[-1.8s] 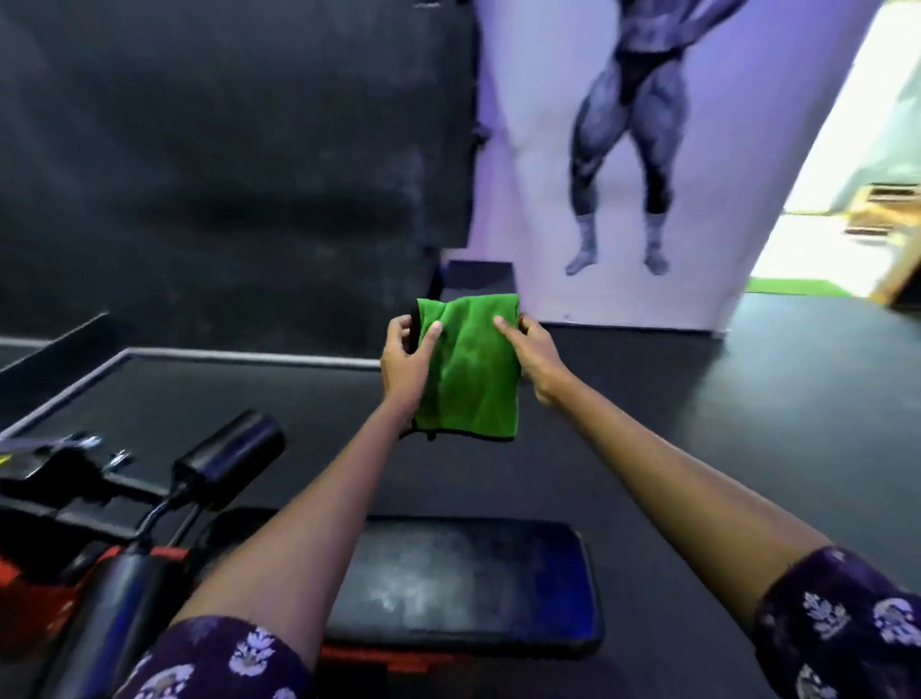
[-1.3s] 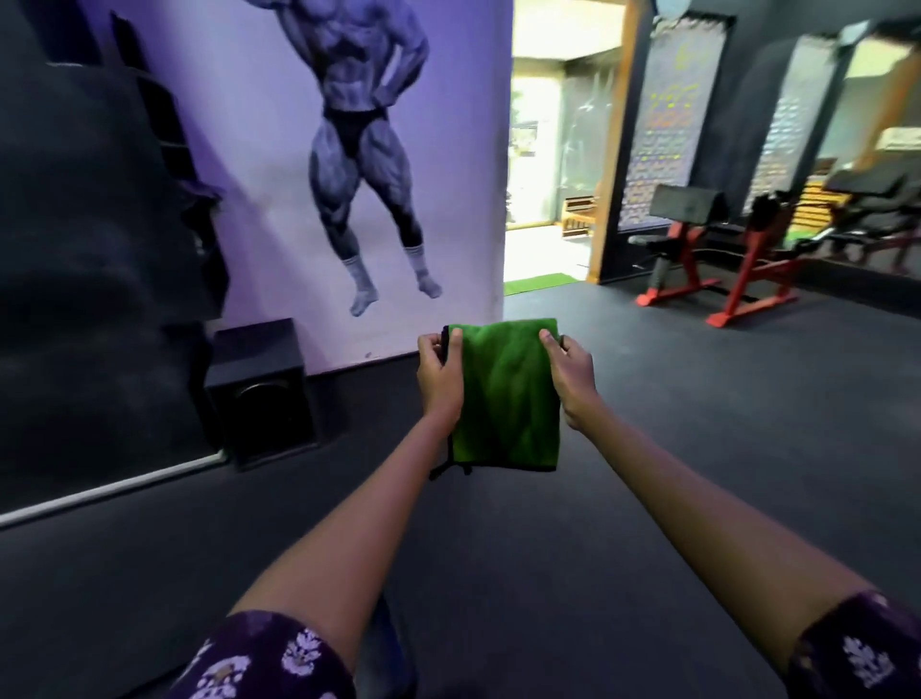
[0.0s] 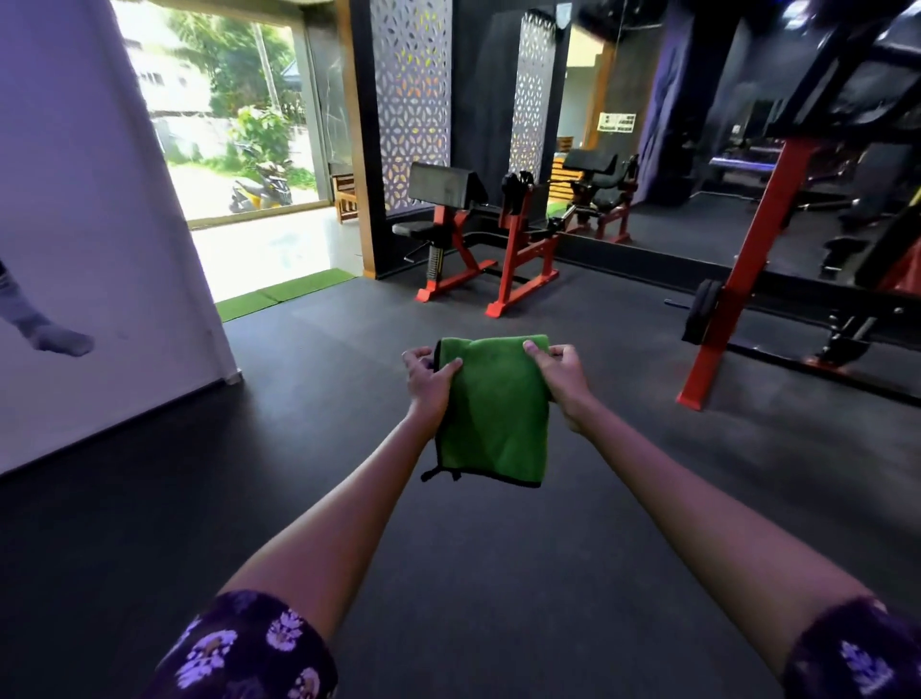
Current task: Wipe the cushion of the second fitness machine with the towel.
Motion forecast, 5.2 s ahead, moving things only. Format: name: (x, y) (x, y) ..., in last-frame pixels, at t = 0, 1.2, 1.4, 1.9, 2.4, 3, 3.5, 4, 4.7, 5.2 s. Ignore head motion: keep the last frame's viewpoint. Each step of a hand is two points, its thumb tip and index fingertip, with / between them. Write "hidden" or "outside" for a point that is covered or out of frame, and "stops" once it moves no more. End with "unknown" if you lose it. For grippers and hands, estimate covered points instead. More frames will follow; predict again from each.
green towel: (492, 408) (443, 226) (437, 212) (408, 197) (394, 186) (382, 191) (390, 187) (393, 183) (410, 177) (434, 175)
left hand: (459, 361)/(430, 353) (415, 204)/(416, 216) (415, 189)/(421, 202) (396, 188)/(393, 192) (383, 185)/(379, 182) (376, 194)/(374, 190) (381, 187)/(385, 183) (386, 182)/(389, 179) (403, 176)/(407, 174) (427, 175)/(431, 172)
right hand: (525, 342)/(540, 350) (454, 197)/(454, 203) (448, 188)/(447, 194) (414, 196)/(412, 185) (399, 185)/(399, 180) (386, 190)/(386, 186) (391, 189)/(395, 191) (395, 184)/(400, 183) (413, 178)/(416, 178) (437, 176)/(439, 176)

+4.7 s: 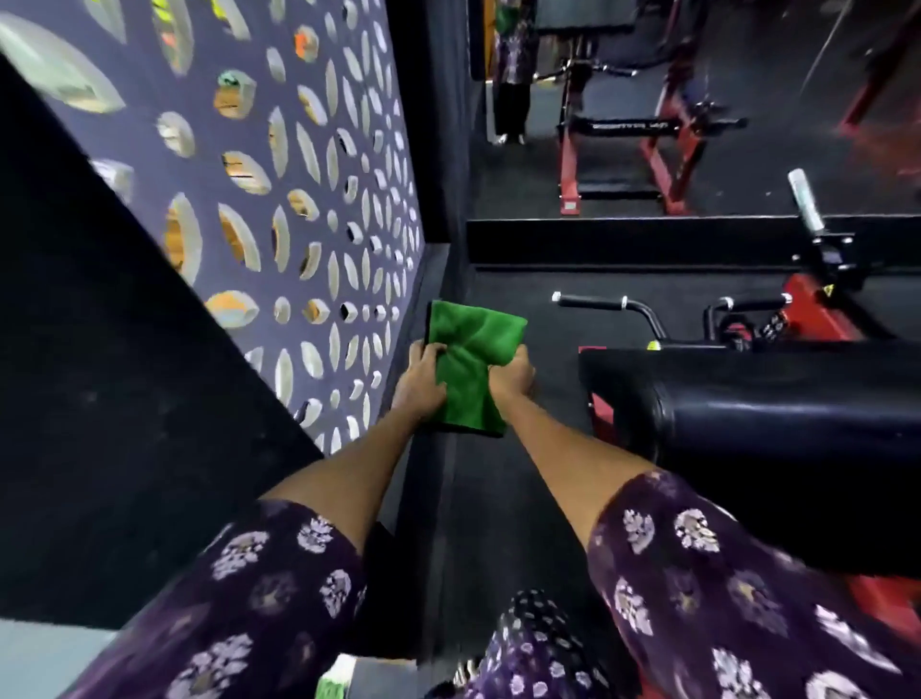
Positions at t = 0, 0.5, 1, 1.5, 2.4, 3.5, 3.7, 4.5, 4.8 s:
green towel: (472, 363) (499, 259) (699, 213) (883, 271) (680, 353) (650, 363) (664, 372) (641, 379) (633, 394)
left hand: (436, 385)/(438, 351) (471, 272)/(473, 247) (669, 216)/(681, 195) (844, 266)/(899, 250) (696, 350)/(750, 367) (840, 365)/(863, 411) (846, 364)/(858, 414) (809, 353)/(866, 395) (811, 351)/(862, 398)
right hand: (500, 372)/(504, 358) (521, 264)/(523, 256) (723, 211)/(742, 208) outside (675, 336)/(732, 332) (689, 343)/(730, 377) (736, 361)/(782, 386) (676, 361)/(735, 373) (615, 377)/(670, 388)

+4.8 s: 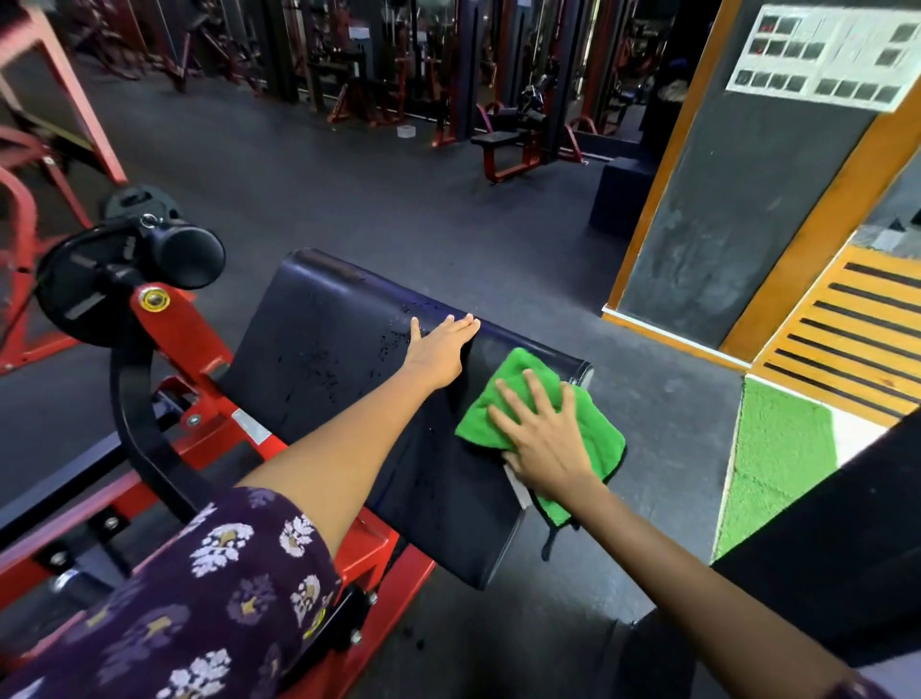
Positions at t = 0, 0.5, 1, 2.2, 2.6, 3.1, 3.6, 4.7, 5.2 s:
green towel: (543, 432) (536, 429) (504, 463) (499, 475) (501, 458) (469, 451) (438, 478) (431, 402) (383, 433)
left hand: (436, 353)/(474, 315) (437, 386)/(467, 333) (401, 477)/(427, 421) (362, 570)/(386, 497) (359, 570)/(387, 496) (360, 560)/(376, 488) (366, 538)/(355, 471) (454, 507)/(351, 494) unknown
right hand: (520, 478)/(508, 423) (505, 473)/(500, 409) (458, 507)/(443, 446) (471, 532)/(447, 483) (474, 502)/(446, 464) (455, 512)/(422, 478) (385, 534)/(367, 491) (395, 418)/(365, 403) (340, 473)/(320, 456)

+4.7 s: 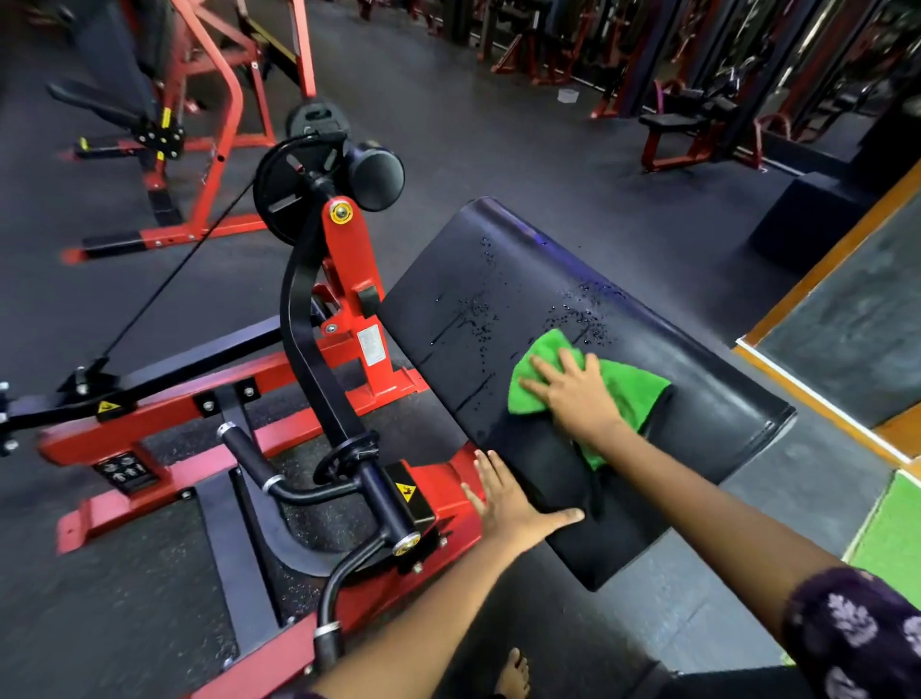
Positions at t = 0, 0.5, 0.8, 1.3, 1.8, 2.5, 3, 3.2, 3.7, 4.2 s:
green towel: (589, 392) (527, 406) (512, 381) (518, 396) (537, 371) (502, 370) (484, 379) (493, 343) (487, 366) (505, 380)
right hand: (548, 396)/(519, 372) (479, 430)/(461, 407) (471, 397)/(452, 378) (489, 442)/(468, 429) (491, 392)/(474, 375) (463, 383)/(453, 366) (454, 406)/(440, 396) (460, 351)/(451, 335) (454, 374)/(442, 361) (474, 398)/(459, 383)

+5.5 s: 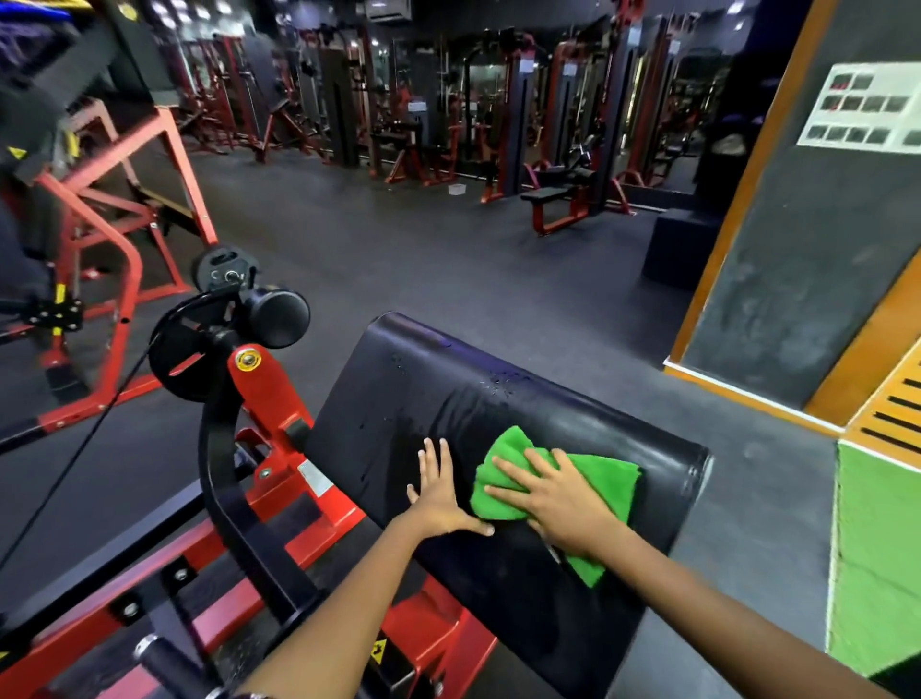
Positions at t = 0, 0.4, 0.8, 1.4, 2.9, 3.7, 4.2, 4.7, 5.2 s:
green towel: (557, 494) (565, 501) (565, 479) (577, 420) (474, 378) (448, 380) (411, 400) (382, 429) (372, 443)
left hand: (495, 535)/(442, 440) (477, 550)/(441, 442) (474, 526)/(443, 441) (490, 498)/(441, 440) (499, 487)/(413, 464) (496, 488)/(409, 470) stops
right hand: (547, 553)/(505, 502) (539, 561)/(510, 507) (539, 535)/(513, 478) (537, 442)/(510, 412) (437, 399)/(413, 388) (426, 406)/(397, 398) (396, 422)/(372, 424) (371, 452)/(351, 470) (362, 467)/(346, 492)

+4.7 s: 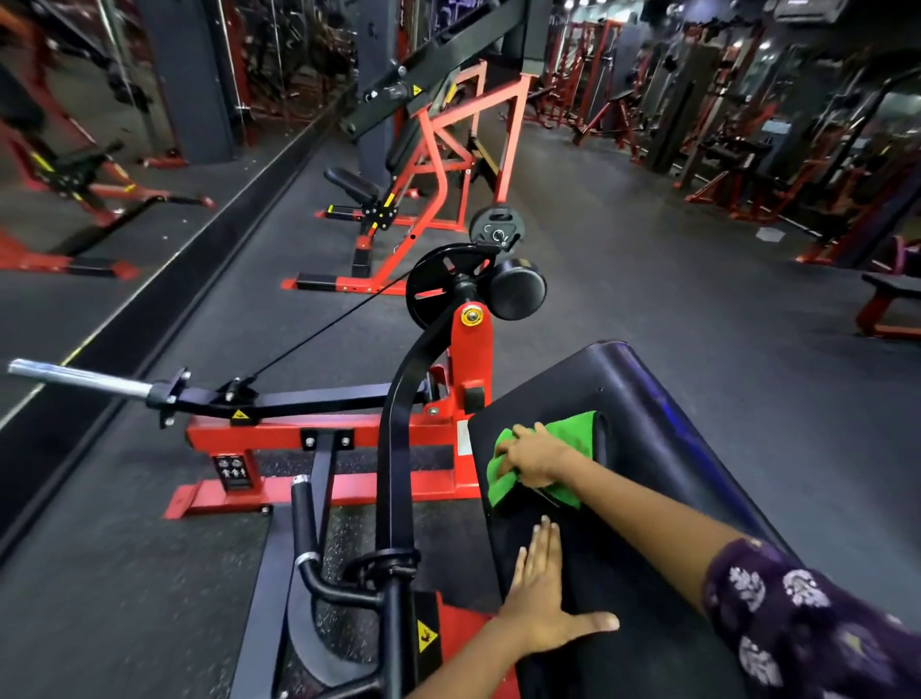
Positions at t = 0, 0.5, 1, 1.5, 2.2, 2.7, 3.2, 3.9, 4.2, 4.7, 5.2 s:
green towel: (545, 457) (529, 463) (530, 458) (537, 441) (522, 447) (518, 435) (547, 410) (610, 381) (616, 386) (625, 386) (631, 390)
left hand: (633, 626)/(551, 519) (628, 623)/(552, 519) (598, 601)/(531, 509) (527, 523)/(463, 461) (485, 488)/(462, 415) (448, 449)/(477, 416) (491, 477)/(469, 412) (552, 424)/(524, 377) (579, 425)/(558, 360) (548, 373)/(562, 367) (559, 364)/(562, 369)
right hand: (522, 471)/(496, 472) (507, 479)/(480, 488) (509, 472)/(482, 468) (520, 448)/(488, 443) (480, 474)/(469, 454) (492, 434)/(475, 419) (515, 397)/(512, 372) (585, 366)/(580, 335) (583, 368)/(582, 338) (589, 361)/(594, 345) (603, 360)/(614, 337)

